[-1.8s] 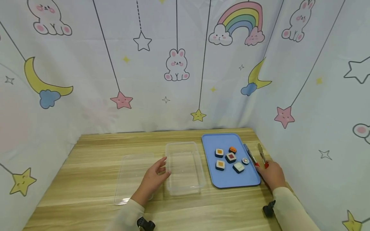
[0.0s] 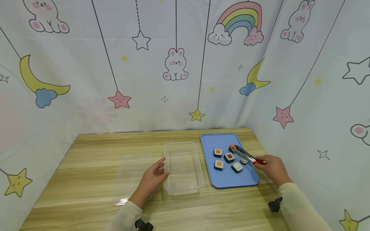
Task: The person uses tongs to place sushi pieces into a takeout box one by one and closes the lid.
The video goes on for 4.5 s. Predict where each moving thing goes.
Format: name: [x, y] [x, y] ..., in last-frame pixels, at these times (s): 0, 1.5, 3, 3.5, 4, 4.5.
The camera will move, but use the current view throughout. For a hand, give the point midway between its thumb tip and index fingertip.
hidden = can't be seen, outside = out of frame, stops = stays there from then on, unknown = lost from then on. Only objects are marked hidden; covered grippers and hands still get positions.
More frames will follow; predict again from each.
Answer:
metal tongs with red handle: [251, 158] [192, 154] [265, 166] [265, 168] [265, 168] [254, 156]
orange roe sushi: [232, 148] [173, 155] [174, 157] stops
small round sushi roll: [243, 161] [243, 161] [243, 161] [243, 161] [244, 160] [231, 148]
right hand: [250, 161] [193, 155] [265, 168] [265, 172] [265, 172] [254, 160]

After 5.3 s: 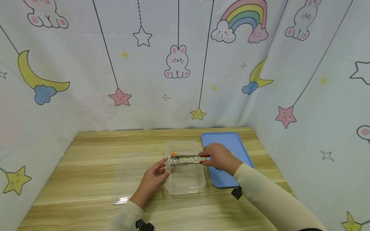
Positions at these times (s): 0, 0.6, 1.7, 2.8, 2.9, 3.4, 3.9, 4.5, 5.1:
metal tongs with red handle: [195, 159] [192, 162] [238, 155] [237, 152] [237, 152] [237, 154] [233, 148] [208, 155] [201, 159]
square sushi with orange center: [219, 152] [219, 152] [219, 152] [218, 149] [218, 149] [219, 149] [213, 141] [187, 154] [183, 161]
right hand: [197, 159] [193, 162] [237, 158] [235, 154] [235, 154] [235, 156] [233, 150] [210, 157] [201, 159]

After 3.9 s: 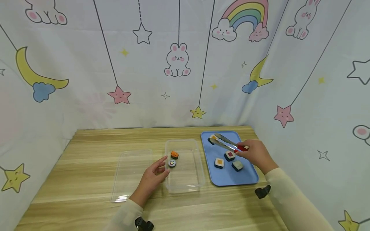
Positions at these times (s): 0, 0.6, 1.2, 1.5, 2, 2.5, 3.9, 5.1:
metal tongs with red handle: [232, 146] [208, 153] [200, 157] [200, 157] [215, 145] [247, 157] [244, 155] [197, 167]
square sushi with orange center: [213, 139] [187, 152] [182, 160] stops
square sushi with red center: [230, 156] [230, 156] [230, 156] [230, 156] [230, 156] [230, 156] [224, 146] [176, 170]
right hand: [232, 149] [209, 155] [201, 157] [200, 157] [215, 148] [245, 159] [244, 158] [198, 167]

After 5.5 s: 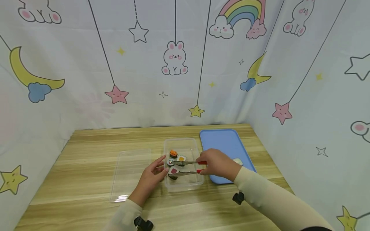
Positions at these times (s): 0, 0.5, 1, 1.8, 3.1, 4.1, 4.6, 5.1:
metal tongs with red handle: [194, 167] [215, 153] [250, 161] [256, 169] [202, 147] [210, 145] [237, 157] [240, 167]
square sushi with pale center: [238, 162] [238, 162] [238, 162] [237, 162] [184, 145] [182, 151] stops
right hand: [195, 168] [216, 155] [249, 163] [256, 172] [202, 148] [209, 147] [237, 159] [240, 169]

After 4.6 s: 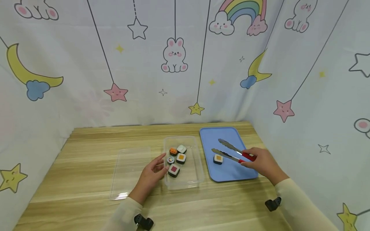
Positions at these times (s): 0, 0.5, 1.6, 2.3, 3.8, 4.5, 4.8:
metal tongs with red handle: [237, 155] [240, 165] [239, 156] [210, 163] [256, 151] [260, 158] [260, 160]
square sushi with orange center: [218, 159] [218, 159] [215, 146] [186, 165] [187, 170] stops
left hand: [164, 159] [165, 159] [165, 159] [165, 159] [164, 159] [166, 158] [154, 151]
right hand: [237, 157] [240, 167] [240, 159] [212, 163] [250, 151] [254, 158] [242, 144]

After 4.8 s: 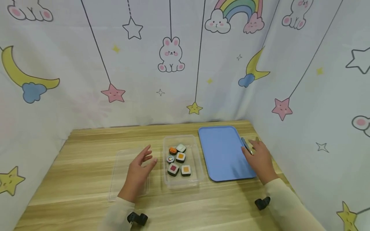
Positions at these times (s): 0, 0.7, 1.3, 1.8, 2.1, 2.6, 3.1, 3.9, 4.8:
clear plastic lid: [129, 175] [129, 175] [130, 174] [129, 171] [129, 162] [132, 149] [134, 133] [151, 127] [167, 137]
left hand: [152, 151] [118, 157] [119, 159] [118, 156] [116, 150] [113, 139] [113, 135] [132, 136] [143, 144]
right hand: [241, 143] [149, 150] [143, 164] [142, 160] [144, 152] [150, 140] [154, 133] [172, 130] [185, 132]

